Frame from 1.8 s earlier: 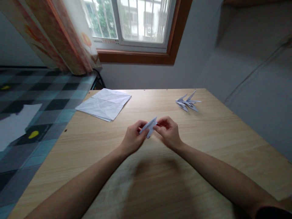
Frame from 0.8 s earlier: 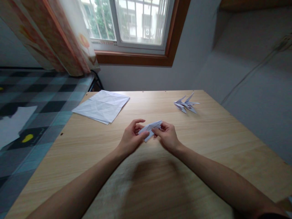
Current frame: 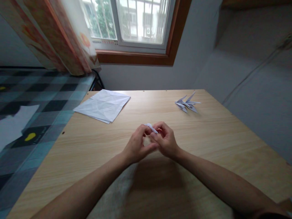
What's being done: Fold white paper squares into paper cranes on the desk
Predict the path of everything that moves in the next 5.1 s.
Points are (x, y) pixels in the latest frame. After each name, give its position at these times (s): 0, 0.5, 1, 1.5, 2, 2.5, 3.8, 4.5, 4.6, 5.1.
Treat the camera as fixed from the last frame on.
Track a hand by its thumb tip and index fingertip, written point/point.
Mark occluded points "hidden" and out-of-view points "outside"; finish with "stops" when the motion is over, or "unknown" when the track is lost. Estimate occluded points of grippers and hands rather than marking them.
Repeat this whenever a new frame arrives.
white paper crane: (151, 129) (152, 132) (151, 133) (154, 124) (155, 120) (163, 114) (181, 99) stops
creased white paper square: (103, 105) (103, 105) (103, 105) (103, 105) (103, 105) (103, 105) (103, 105) (104, 105) (107, 106) (136, 118)
left hand: (157, 143)/(151, 137) (153, 139)/(149, 138) (148, 135)/(146, 134) (141, 125)/(136, 123) (139, 123)/(132, 121) (137, 121)/(133, 120) (131, 119)/(128, 115) (116, 119)/(111, 122) (113, 118)/(111, 121) (153, 135)/(151, 141)
right hand: (151, 134)/(154, 133) (152, 140)/(153, 135) (153, 136)/(154, 137) (167, 120)/(168, 119) (169, 119)/(170, 118) (173, 114)/(172, 113) (176, 114)/(176, 108) (163, 125)/(158, 125) (163, 125)/(159, 125) (170, 116)/(169, 114)

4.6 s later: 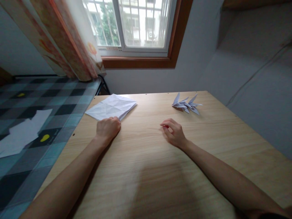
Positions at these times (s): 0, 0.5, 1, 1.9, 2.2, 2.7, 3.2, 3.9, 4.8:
creased white paper square: (112, 109) (139, 120) (153, 132) (153, 129) (155, 128) (160, 122) (157, 126) (158, 124) (155, 126)
left hand: (118, 121)/(116, 124) (154, 136)/(153, 142) (149, 138)/(148, 125) (145, 135)/(137, 120) (145, 134)/(137, 119) (145, 132)/(137, 115) (142, 133)/(136, 111) (140, 128)/(137, 115) (146, 133)/(149, 124)
right hand: (164, 127)/(160, 127) (171, 118)/(170, 116) (159, 126)/(157, 116) (168, 119)/(170, 109) (175, 114)/(177, 111) (170, 117)/(171, 114) (170, 129)/(172, 130) (173, 126)/(173, 120) (159, 133)/(159, 118)

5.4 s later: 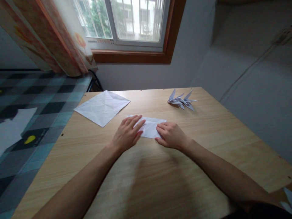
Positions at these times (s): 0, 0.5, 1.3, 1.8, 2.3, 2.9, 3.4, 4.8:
creased white paper square: (148, 127) (143, 124) (139, 123) (138, 122) (136, 117) (143, 130) (148, 129) (156, 124)
left hand: (142, 131)/(145, 123) (146, 137)/(145, 138) (142, 132)/(149, 127) (145, 134)/(146, 129) (133, 113)/(129, 113) (135, 123)/(131, 114) (143, 129)/(146, 124) (145, 128)/(148, 126)
right hand: (156, 138)/(158, 133) (151, 146)/(153, 139) (154, 129)/(149, 126) (155, 132)/(152, 131) (155, 132)/(151, 125) (154, 137)/(153, 138) (156, 130)/(154, 125) (171, 119)/(168, 108)

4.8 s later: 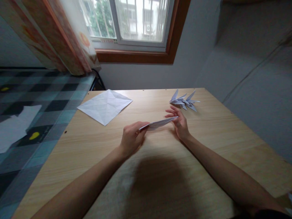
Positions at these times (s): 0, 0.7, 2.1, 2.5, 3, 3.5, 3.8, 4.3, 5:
creased white paper square: (158, 124) (154, 125) (154, 130) (155, 130) (156, 130) (156, 133) (153, 133) (150, 131) (145, 133)
left hand: (146, 127)/(150, 126) (140, 119)/(140, 124) (159, 142)/(152, 116) (159, 143)/(152, 117) (159, 143)/(153, 117) (156, 138)/(152, 116) (142, 129)/(152, 121) (137, 129)/(146, 122) (135, 125)/(139, 126)
right hand: (173, 119)/(170, 108) (156, 124)/(159, 130) (156, 126)/(155, 126) (158, 124)/(158, 124) (158, 130)/(159, 120) (154, 129)/(156, 118) (162, 125)/(155, 123) (159, 133)/(152, 125) (155, 132)/(150, 136)

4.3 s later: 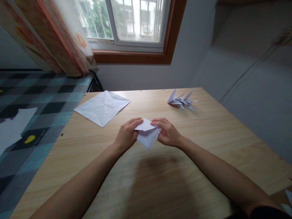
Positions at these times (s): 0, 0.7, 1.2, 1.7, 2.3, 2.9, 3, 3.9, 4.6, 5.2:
creased white paper square: (148, 132) (143, 134) (150, 130) (151, 132) (155, 130) (148, 126) (148, 126) (151, 129) (152, 130) (153, 131)
left hand: (135, 130)/(144, 122) (133, 126)/(137, 127) (142, 130)/(145, 125) (147, 138)/(151, 129) (151, 145)/(148, 140) (148, 135)/(142, 138) (148, 136)/(143, 136) (145, 137)/(147, 137) (149, 142)/(148, 132) (147, 141)/(149, 133)
right hand: (157, 133)/(150, 125) (153, 133)/(148, 137) (156, 128)/(154, 129) (149, 139)/(150, 122) (165, 120)/(164, 113) (155, 134)/(154, 132) (155, 132)/(155, 132) (154, 136)/(154, 138) (166, 127)/(155, 126) (160, 128)/(158, 129)

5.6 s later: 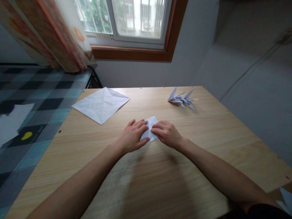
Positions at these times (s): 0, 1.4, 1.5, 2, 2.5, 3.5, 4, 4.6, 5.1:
creased white paper square: (151, 128) (152, 125) (152, 124) (150, 123) (151, 120) (149, 122) (148, 127) (147, 126) (145, 127)
left hand: (148, 139)/(149, 131) (146, 133)/(147, 127) (148, 134)/(147, 127) (142, 127)/(139, 130) (147, 131)/(144, 134) (142, 129)/(141, 128) (145, 131)/(146, 128) (140, 124)/(141, 114) (140, 121)/(140, 125)
right hand: (153, 132)/(150, 134) (160, 129)/(159, 126) (161, 128)/(159, 122) (159, 125)/(160, 118) (147, 134)/(148, 132) (154, 133)/(153, 130) (151, 139)/(155, 137) (152, 134)/(148, 134) (157, 135)/(148, 136)

